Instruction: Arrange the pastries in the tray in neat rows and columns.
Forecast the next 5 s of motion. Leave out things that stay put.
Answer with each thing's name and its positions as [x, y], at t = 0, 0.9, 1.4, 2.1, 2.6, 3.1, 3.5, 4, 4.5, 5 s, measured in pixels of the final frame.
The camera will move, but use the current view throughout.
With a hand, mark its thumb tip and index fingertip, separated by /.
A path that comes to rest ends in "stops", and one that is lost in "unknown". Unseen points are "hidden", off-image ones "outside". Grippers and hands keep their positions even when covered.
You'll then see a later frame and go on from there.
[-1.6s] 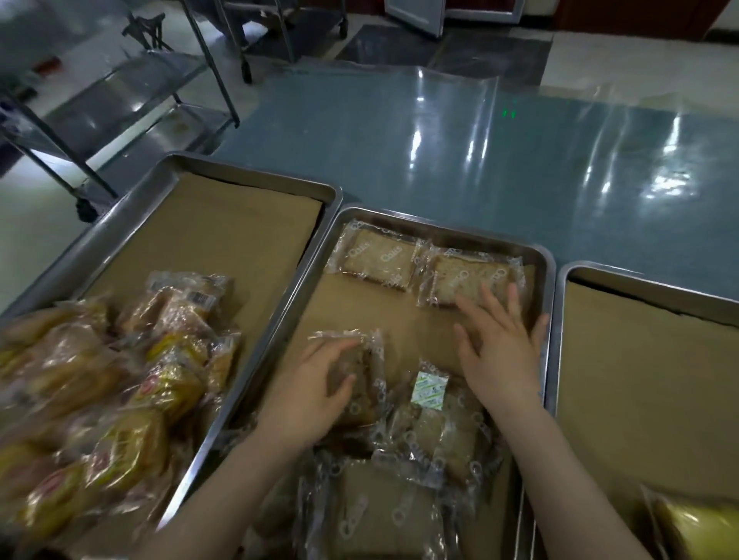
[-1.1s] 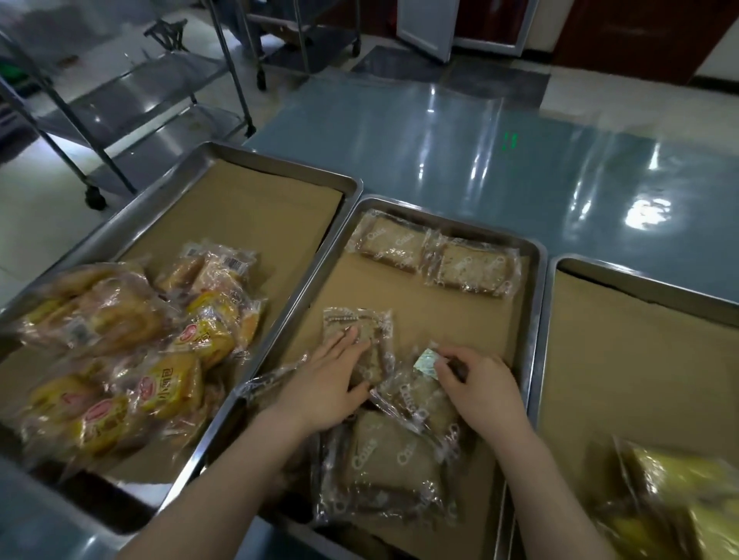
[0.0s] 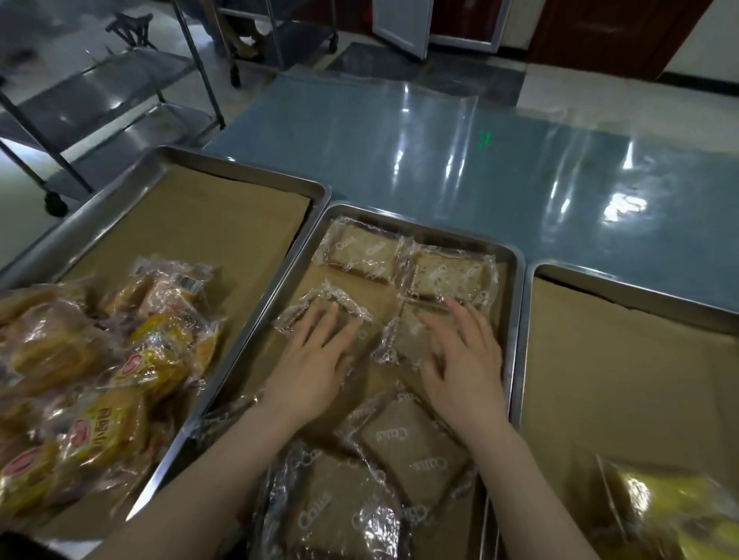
wrapped brown square pastry: [326, 320] [344, 311] stops
wrapped brown square pastry: [421, 337] [427, 337] [436, 346] stops
wrapped brown square pastry: [410, 448] [410, 448] [389, 446] [405, 448] [420, 441] [417, 419] [417, 431] stops
wrapped brown square pastry: [231, 425] [231, 425] outside [174, 512] [264, 404] [309, 377] [309, 384] stops
wrapped brown square pastry: [341, 508] [341, 508] [341, 508] [341, 508] [341, 508] [341, 508] [368, 519] [371, 533] [373, 536] [380, 542]
wrapped brown square pastry: hidden hidden hidden [327, 475] [327, 475] [327, 475] [329, 463] [284, 483] [281, 479] [263, 485]
left hand: [348, 353]/[358, 312] [296, 359]/[311, 317] [244, 483]/[258, 413] [257, 494]/[257, 424] [298, 403]/[296, 349] [319, 397]/[322, 341] [295, 502]/[302, 463] [288, 495]/[318, 440] [314, 535]/[324, 433] [315, 485]/[326, 409]
right hand: [422, 352]/[416, 312] [410, 362]/[418, 317] [372, 498]/[406, 426] [374, 511]/[386, 458] [362, 470]/[404, 429] [350, 454]/[386, 411] [370, 537]/[367, 472] [361, 521]/[390, 460] [335, 511]/[397, 447] [355, 490]/[393, 434]

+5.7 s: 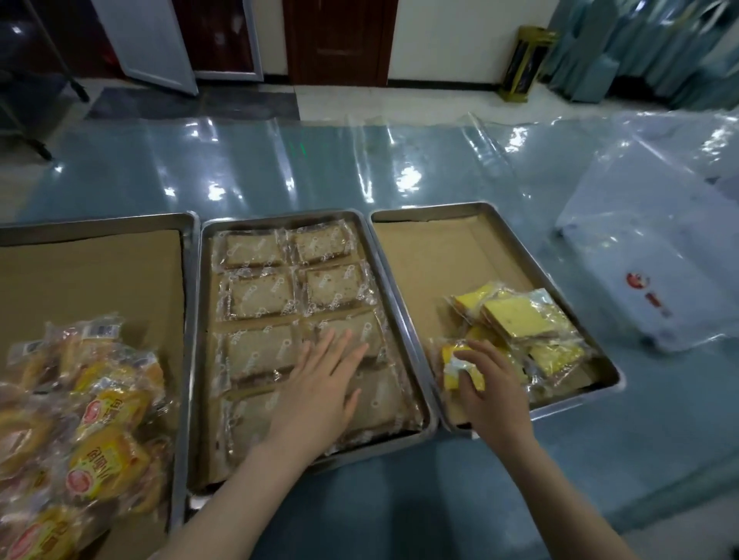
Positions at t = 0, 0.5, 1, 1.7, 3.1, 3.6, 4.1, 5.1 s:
wrapped yellow square pastry: [525, 315] [520, 307] [527, 255] [473, 235] [472, 228] stops
wrapped yellow square pastry: [471, 367] [484, 366] [508, 308] [439, 242] [411, 235] stops
wrapped yellow square pastry: [478, 300] [478, 300] [478, 300] [478, 300] [474, 287] [443, 289] [439, 294] [432, 274]
wrapped yellow square pastry: hidden hidden [528, 328] [528, 328] [528, 328] [525, 321] [509, 282] [490, 265]
left hand: [360, 382]/[365, 333] [471, 354]/[464, 318] [502, 311]/[469, 300] [427, 260]/[439, 250] [479, 280]/[466, 254] [454, 298]/[449, 264] [463, 323]/[444, 291] [477, 314]/[449, 270]
right hand: [461, 371]/[454, 353] [536, 331]/[525, 307] [545, 277]/[538, 259] [480, 255]/[474, 242] [494, 246]/[486, 234] [536, 315]/[544, 309] [537, 287]/[533, 257] [477, 280]/[475, 254]

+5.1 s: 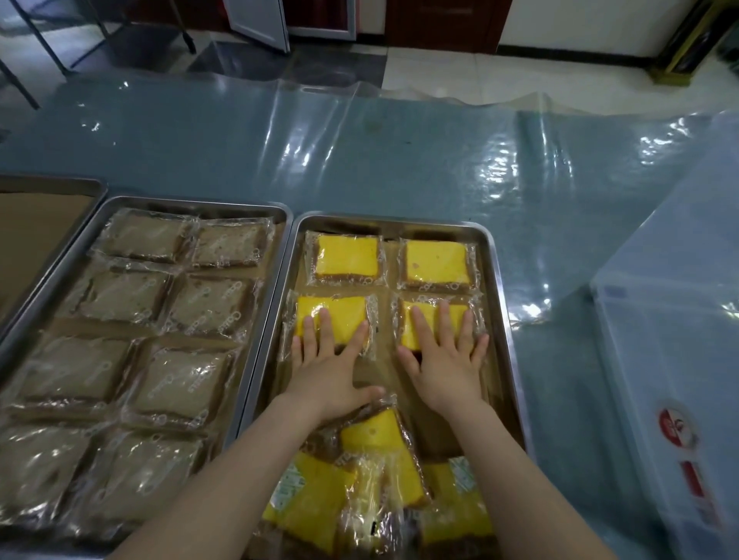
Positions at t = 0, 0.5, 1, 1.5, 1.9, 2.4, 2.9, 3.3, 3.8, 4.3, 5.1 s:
wrapped yellow square pastry: [383, 448] [383, 448] [367, 433] [324, 396] [326, 393] [331, 390] stops
wrapped yellow square pastry: [453, 502] [453, 502] [453, 516] [448, 382] [437, 396] stops
wrapped yellow square pastry: hidden hidden [352, 540] [352, 540] [352, 540] [359, 538] [436, 529] [440, 524] [438, 517] [442, 525] [442, 536]
left hand: [383, 393]/[366, 319] [372, 385]/[370, 332] [348, 429]/[337, 429] [302, 404]/[282, 358] [354, 455]/[354, 402] [315, 484]/[331, 433] [294, 483]/[312, 446] [303, 476]/[316, 431] [338, 545]/[340, 481] outside/[338, 496] [345, 522]/[357, 460]
right hand: [400, 344]/[417, 303] [402, 346]/[425, 311] [449, 488]/[437, 455] [452, 416]/[449, 394] [417, 445]/[412, 404] [374, 482]/[380, 442] [503, 490]/[489, 446] [417, 489]/[425, 432] [416, 489]/[425, 435] [423, 506]/[428, 445] [399, 460]/[415, 404]

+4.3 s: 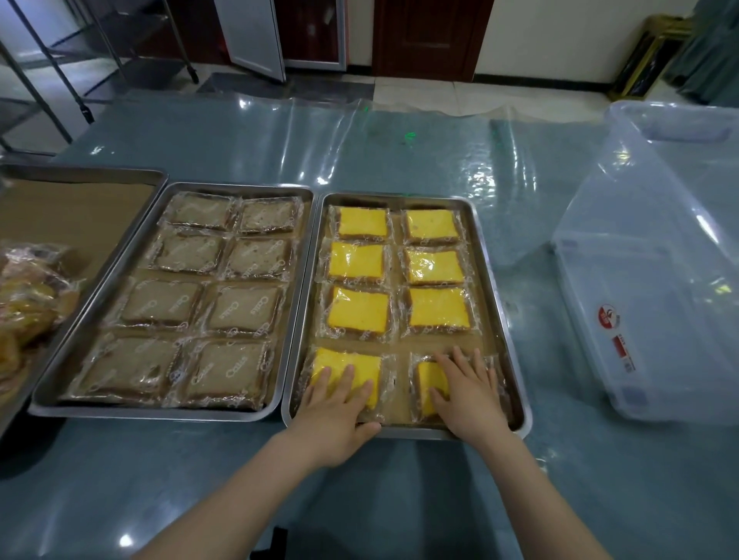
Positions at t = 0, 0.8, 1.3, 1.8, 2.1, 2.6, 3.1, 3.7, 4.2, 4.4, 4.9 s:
left hand: [376, 422]/[371, 376] [378, 391]/[384, 350] [389, 355]/[377, 313] [389, 303]/[381, 265] [388, 304]/[377, 273] [326, 300]/[321, 256] outside outside outside outside outside
right hand: [433, 384]/[434, 344] [415, 346]/[424, 309] [427, 346]/[428, 314] [414, 286]/[418, 259] [413, 288]/[419, 265] [338, 285]/[347, 253] [7, 363]/[24, 336] outside outside outside outside

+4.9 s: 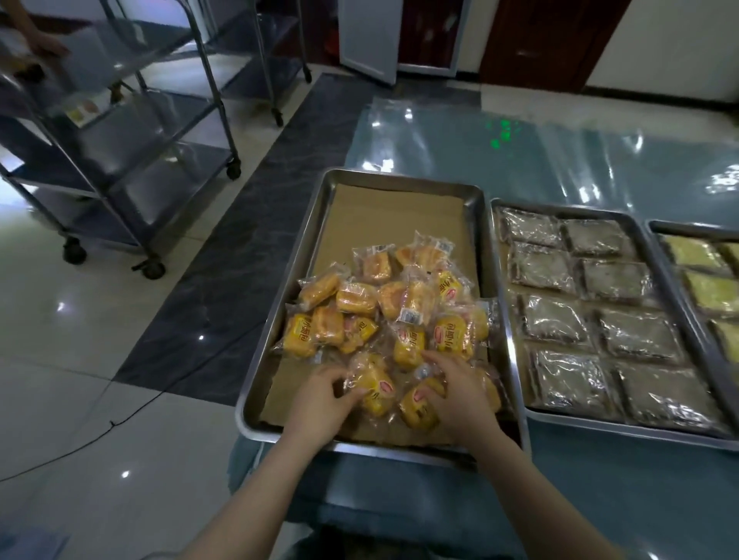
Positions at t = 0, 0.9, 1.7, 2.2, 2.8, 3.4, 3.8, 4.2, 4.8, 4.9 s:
small bun in yellow-label wrapper: [372, 386] [338, 268] [350, 206] [357, 187] [349, 195] stops
small bun in yellow-label wrapper: [423, 402] [416, 285] [380, 216] [379, 215] [400, 208] stops
small bun in yellow-label wrapper: hidden hidden [403, 248] [403, 248] [403, 248] [403, 248] [404, 250] [422, 230] [409, 222] [413, 217]
left hand: [366, 387]/[359, 374] [317, 275]/[311, 280] [323, 184]/[323, 196] [330, 182]/[326, 163] [360, 219]/[365, 191] [361, 216]/[364, 187] stops
right hand: [419, 384]/[421, 348] [445, 270]/[422, 258] [377, 196]/[373, 195] [383, 179]/[388, 173] [389, 212]/[396, 182] [398, 188]/[404, 172] [396, 255]/[409, 239] [409, 255]/[422, 222] [420, 222]/[413, 215] [426, 216]/[418, 211]

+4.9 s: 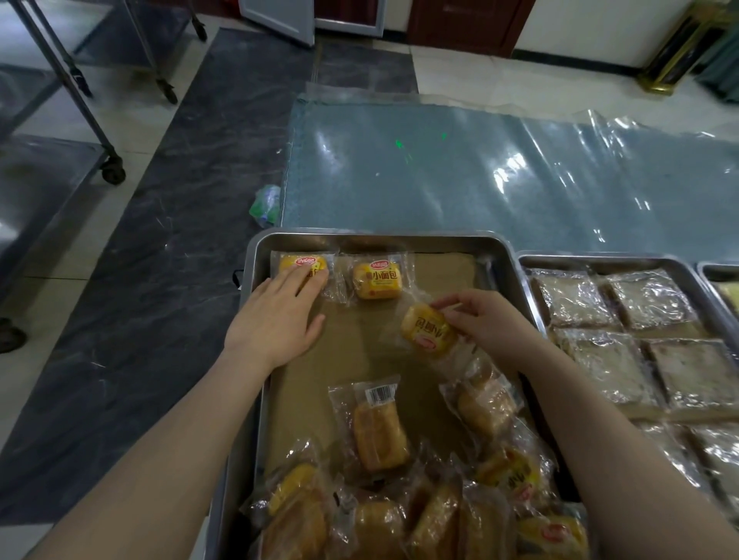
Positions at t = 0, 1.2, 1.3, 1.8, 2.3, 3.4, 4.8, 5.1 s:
small bun in yellow-label wrapper: [428, 329] [463, 278] [459, 278] [455, 276] [452, 276] [465, 274] stops
small bun in yellow-label wrapper: [486, 402] [486, 402] [486, 402] [486, 402] [486, 402] [483, 400] [360, 364] [351, 377]
left hand: [323, 312]/[323, 264] [314, 315]/[324, 270] [314, 315]/[325, 270] [315, 316]/[325, 279] [317, 315]/[325, 278] [318, 315]/[323, 274] [309, 321]/[328, 289] [324, 380]/[334, 342]
right hand: [443, 313]/[430, 307] [440, 286]/[446, 252] [435, 284]/[433, 252] [424, 285]/[430, 248] [413, 282]/[410, 247] [447, 434]/[452, 345] [385, 386]/[364, 346] [377, 334]/[368, 336]

